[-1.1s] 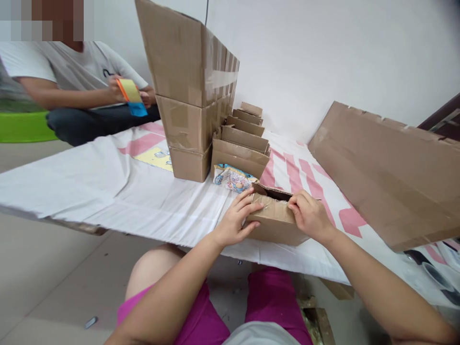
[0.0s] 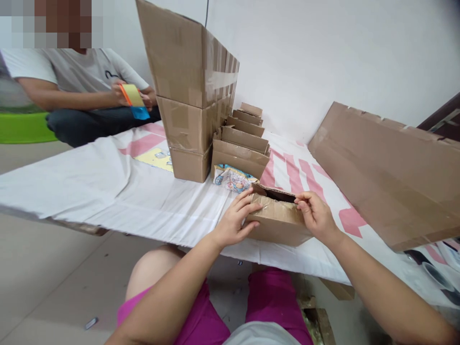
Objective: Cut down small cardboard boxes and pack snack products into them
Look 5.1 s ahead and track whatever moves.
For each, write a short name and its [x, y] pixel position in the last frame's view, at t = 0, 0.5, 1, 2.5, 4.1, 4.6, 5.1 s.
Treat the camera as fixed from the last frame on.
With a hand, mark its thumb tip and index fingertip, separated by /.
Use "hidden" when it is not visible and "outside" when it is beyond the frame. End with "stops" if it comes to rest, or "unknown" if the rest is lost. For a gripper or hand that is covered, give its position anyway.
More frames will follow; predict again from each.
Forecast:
left hand: [257, 222]/[263, 206] [256, 221]/[262, 206] [258, 223]/[263, 207] [258, 226]/[262, 211] [256, 227]/[263, 215] stops
right hand: [300, 202]/[295, 201] [289, 202]/[290, 208] [295, 206]/[280, 206] [320, 198]/[316, 195] [365, 243]/[374, 256] [381, 268]/[392, 276] [343, 223]/[342, 219]

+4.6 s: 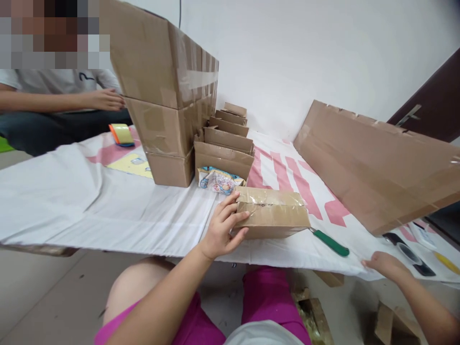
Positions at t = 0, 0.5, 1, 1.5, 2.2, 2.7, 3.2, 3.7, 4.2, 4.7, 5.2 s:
small cardboard box: [271, 214] [271, 213] [265, 213] [263, 214] [260, 214] [260, 215] [261, 216] [263, 215] [269, 216] stops
right hand: [364, 253]/[374, 259] [327, 215]/[326, 211] [279, 222]/[272, 202] [272, 209]/[268, 204] [261, 201]/[259, 201] [256, 197]/[256, 201] [257, 197]/[258, 202] [259, 199]/[257, 200] [277, 192]/[270, 193] [276, 191]/[271, 192] [284, 187]/[283, 189]

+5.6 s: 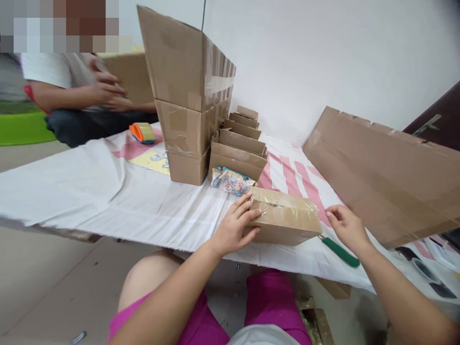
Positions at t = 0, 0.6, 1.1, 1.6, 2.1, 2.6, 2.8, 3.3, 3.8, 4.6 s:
green utility knife: [339, 251] [333, 246] [332, 247] [322, 237] [326, 234] [327, 232] [322, 231] [313, 226] [321, 230] [332, 241]
left hand: [255, 227]/[262, 214] [256, 224]/[261, 211] [257, 222]/[262, 210] [258, 221]/[263, 211] [258, 222]/[265, 212] [259, 222]/[265, 213] [259, 221]/[265, 212] [260, 221]/[265, 213] [259, 221]/[268, 215] [258, 220]/[274, 215]
right hand: [327, 213]/[324, 215] [339, 254]/[331, 240] [332, 253]/[321, 234] [321, 243]/[311, 226] [325, 241]/[314, 225] [327, 238]/[314, 224] [322, 238]/[311, 223] [313, 232]/[306, 219] [318, 236]/[310, 222] [332, 250]/[320, 232]

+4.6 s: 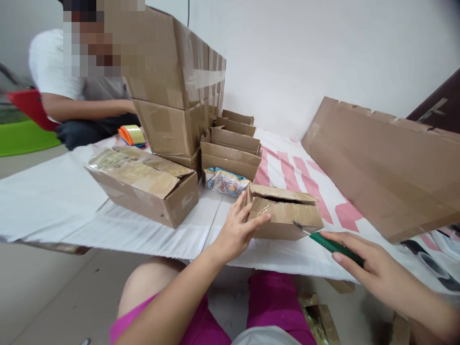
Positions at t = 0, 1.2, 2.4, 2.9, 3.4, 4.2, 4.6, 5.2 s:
small cardboard box: [282, 212] [283, 211] [291, 231] [288, 228] [292, 247] [283, 263] [228, 210] [239, 211]
green utility knife: [331, 245] [321, 240] [339, 241] [341, 243] stops
yellow snack box: hidden hidden [289, 219] [286, 220] [289, 242] [383, 260] [323, 233] [333, 241]
left hand: [252, 222]/[269, 217] [255, 222]/[270, 218] [252, 231]/[265, 227] [259, 239]/[263, 240] [255, 245]/[249, 201] [236, 283]/[220, 212] [202, 225]/[185, 213] [298, 244]/[282, 214]
right hand: [332, 253]/[319, 233] [322, 246]/[313, 228] [334, 232]/[330, 229] [293, 231]/[293, 211] [297, 244]/[291, 229] [363, 248]/[354, 225] [325, 233]/[317, 222] [330, 249]/[321, 229]

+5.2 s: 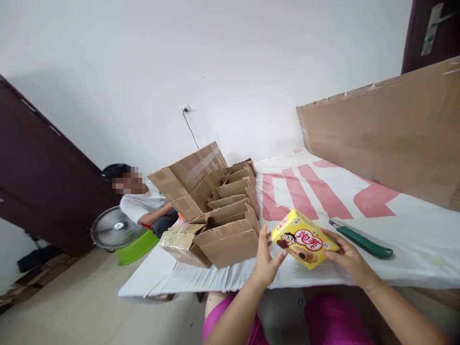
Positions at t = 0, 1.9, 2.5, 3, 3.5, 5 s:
small cardboard box: [227, 241] hidden [239, 204] stops
yellow snack box: [304, 240] [283, 235] [283, 237] [283, 238] [254, 226] [233, 218]
right hand: [324, 248]/[320, 230] [290, 235]/[295, 232] [290, 235]/[295, 232] [290, 238]/[292, 230] [292, 238]/[294, 230] [290, 244]/[293, 242]

